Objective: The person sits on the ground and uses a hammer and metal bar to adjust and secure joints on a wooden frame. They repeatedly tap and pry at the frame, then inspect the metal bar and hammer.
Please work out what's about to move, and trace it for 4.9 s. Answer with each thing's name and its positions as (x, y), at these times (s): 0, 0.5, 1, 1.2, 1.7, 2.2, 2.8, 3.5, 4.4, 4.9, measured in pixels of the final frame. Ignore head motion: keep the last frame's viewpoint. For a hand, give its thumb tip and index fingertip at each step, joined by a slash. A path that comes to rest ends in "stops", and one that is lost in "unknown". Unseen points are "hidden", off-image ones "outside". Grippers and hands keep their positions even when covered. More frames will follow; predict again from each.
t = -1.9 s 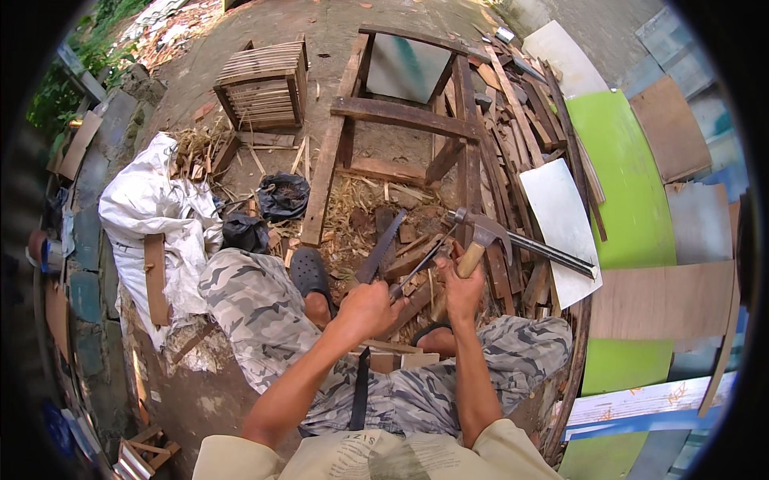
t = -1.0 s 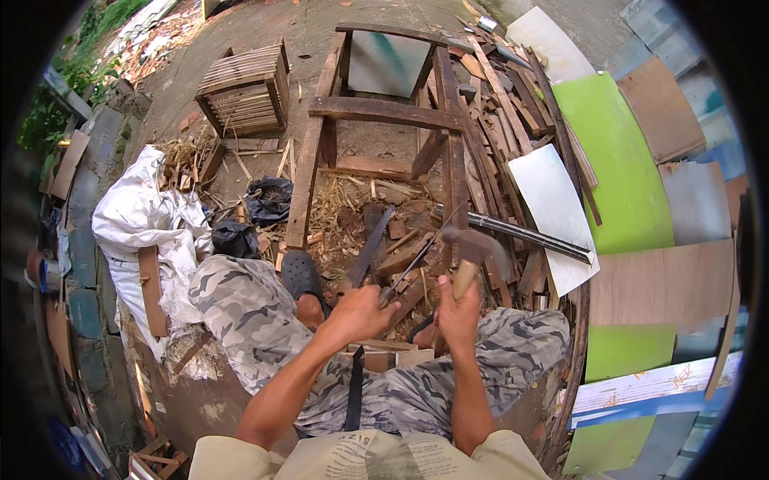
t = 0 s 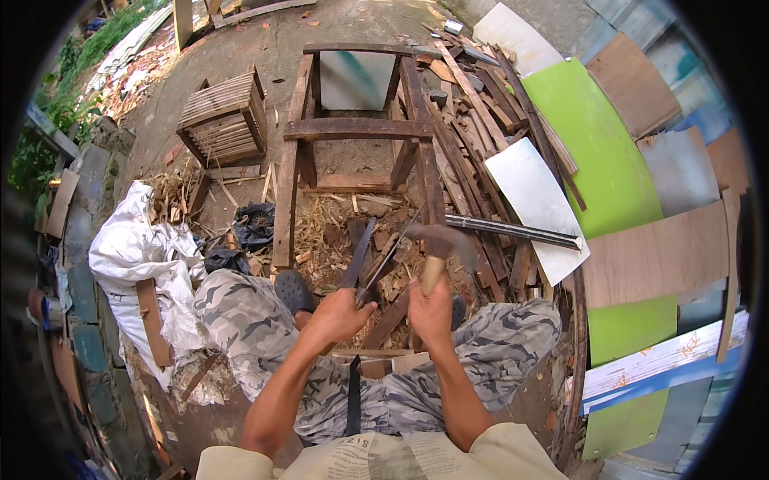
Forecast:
claw hammer with wooden handle: (434, 266) (457, 255) (450, 265) (453, 266) (447, 273) (452, 274) (452, 274) (424, 267) (418, 257) (415, 250)
long dark machete blade: (386, 259) (390, 255) (399, 255) (357, 228) (396, 216) (394, 215) (361, 211) (354, 180) (370, 200) (371, 197)
small brown wood block: (382, 264) (382, 264) (382, 264) (382, 264) (401, 268) (403, 270) (389, 274) (379, 264) (393, 286) (377, 284)
left hand: (373, 305)/(357, 307) (378, 305)/(359, 311) (387, 309)/(372, 314) (368, 289)/(356, 297) (410, 280)/(395, 278) (397, 283)/(383, 279) (382, 279)/(367, 263) (372, 256)/(359, 245) (383, 272)/(369, 267) (369, 261)/(360, 260)
right hand: (419, 272)/(425, 273) (425, 258)/(443, 250) (423, 270)/(431, 264) (428, 272)/(436, 267) (422, 282)/(429, 274) (428, 284)/(433, 275) (429, 280)/(432, 276) (404, 275)/(408, 264) (386, 269)/(404, 245) (385, 263)/(407, 237)

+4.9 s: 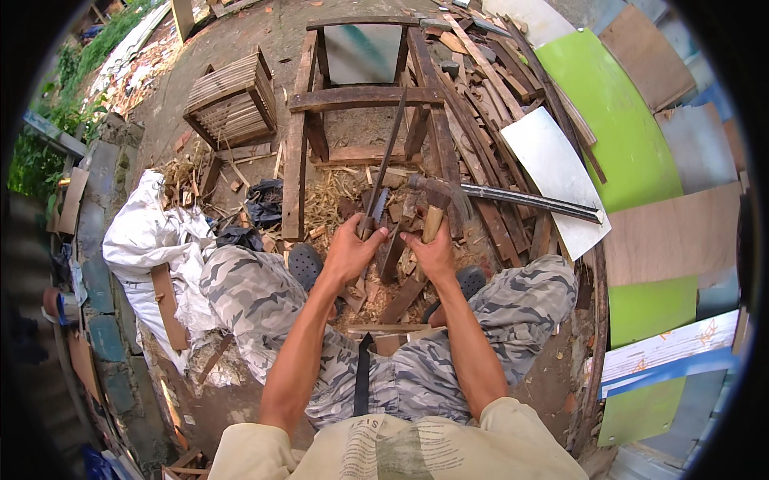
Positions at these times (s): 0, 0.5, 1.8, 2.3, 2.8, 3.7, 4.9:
claw hammer with wooden handle: (433, 221) (435, 222) (434, 225) (434, 225) (440, 231) (432, 239) (476, 228)
long dark machete blade: (384, 166) (402, 196) (414, 201) (414, 202) (404, 202) (403, 223) (397, 218)
left hand: (384, 231)/(376, 230) (389, 257)/(376, 255) (393, 264)/(377, 265) (393, 264)/(377, 263) (386, 265)/(369, 262) (386, 285)/(366, 282) (382, 281)/(362, 284)
right hand: (402, 234)/(424, 207) (398, 233)/(425, 212) (396, 234)/(423, 215) (396, 236)/(421, 216) (403, 241)/(424, 224) (395, 251)/(416, 231) (457, 235)/(467, 234)

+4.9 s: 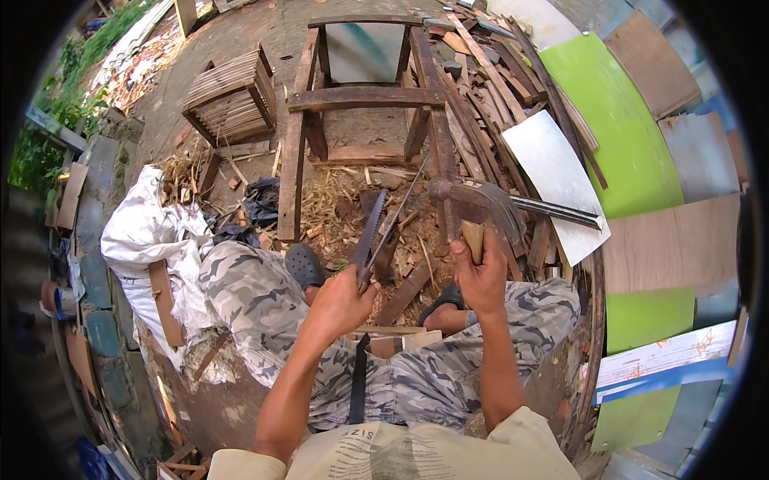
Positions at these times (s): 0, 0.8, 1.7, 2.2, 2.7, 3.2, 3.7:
claw hammer with wooden handle: (473, 234) (445, 241) (463, 233) (477, 233) (443, 273) (437, 273) (459, 262)
long dark machete blade: (393, 222) (401, 237) (396, 232) (397, 234) (401, 238) (404, 230) (392, 231)
left hand: (377, 286)/(356, 288) (389, 289)/(369, 288) (384, 292)/(365, 290) (385, 292)/(367, 293) (390, 295)/(374, 294) (392, 292)/(378, 292) (385, 288)/(371, 290)
right hand: (453, 241)/(464, 240) (440, 253)/(453, 246) (451, 248)/(468, 239) (449, 248)/(462, 236) (434, 280)/(445, 264) (435, 292)/(447, 268) (441, 276)/(456, 264)

